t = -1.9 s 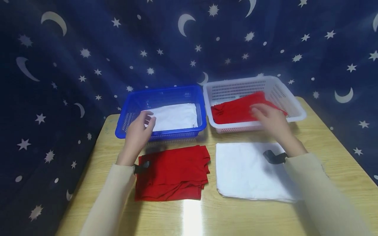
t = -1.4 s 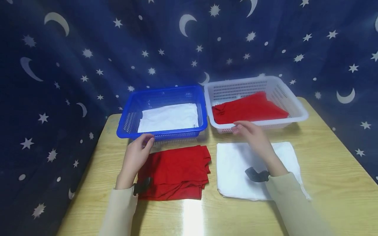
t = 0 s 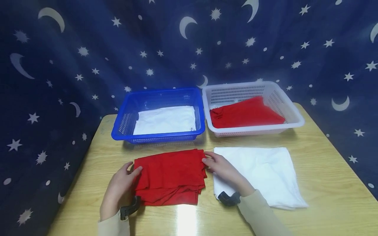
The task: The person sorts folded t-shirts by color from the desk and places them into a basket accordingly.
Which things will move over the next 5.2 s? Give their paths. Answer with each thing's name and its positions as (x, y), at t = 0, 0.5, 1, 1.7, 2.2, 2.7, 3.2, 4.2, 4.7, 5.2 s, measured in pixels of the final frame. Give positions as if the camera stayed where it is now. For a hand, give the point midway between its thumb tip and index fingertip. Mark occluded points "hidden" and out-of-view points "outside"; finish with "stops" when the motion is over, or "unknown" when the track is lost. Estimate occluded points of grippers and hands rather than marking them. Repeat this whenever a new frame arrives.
folded red t-shirt: (170, 176) (170, 175) (170, 176) (171, 174) (178, 170) (190, 160) (200, 148) (215, 133) (227, 123) (235, 115)
left hand: (136, 166) (145, 163) (149, 162) (150, 162) (153, 161) (164, 155) (172, 143) (190, 128) (202, 119) (212, 114)
right hand: (204, 158) (198, 158) (193, 163) (195, 165) (204, 160) (218, 150) (230, 137) (245, 124) (256, 113) (263, 104)

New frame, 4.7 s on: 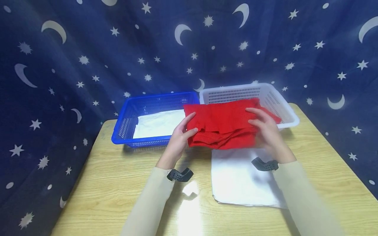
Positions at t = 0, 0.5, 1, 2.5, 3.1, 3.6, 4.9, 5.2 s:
folded red t-shirt: (222, 124) (230, 116) (234, 113) (242, 111) stops
left hand: (198, 120) (207, 115) (213, 111) (227, 105) (227, 107) (225, 103) (203, 132) (202, 148)
right hand: (250, 113) (257, 105) (261, 100) (263, 100) (262, 104) (265, 103) (279, 128) (285, 140)

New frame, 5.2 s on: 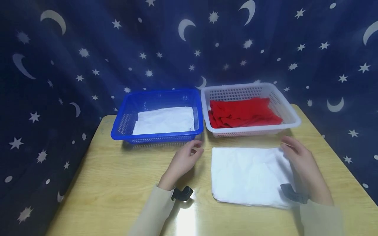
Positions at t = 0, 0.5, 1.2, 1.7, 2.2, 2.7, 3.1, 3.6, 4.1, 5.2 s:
folded white t-shirt: (254, 176) (254, 176) (242, 175) (239, 175) (237, 175) (237, 169) (237, 167) (235, 162) (220, 147) (175, 114)
left hand: (204, 146) (204, 156) (217, 163) (217, 164) (214, 157) (210, 150) (210, 149) (205, 144) (184, 133) (145, 104)
right hand: (286, 141) (290, 156) (270, 160) (263, 162) (263, 162) (267, 158) (267, 156) (266, 150) (253, 134) (206, 104)

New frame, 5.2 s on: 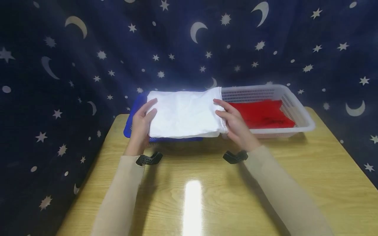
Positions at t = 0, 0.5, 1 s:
folded white t-shirt: (185, 114) (176, 110) (173, 114)
right hand: (216, 105) (203, 101) (193, 107)

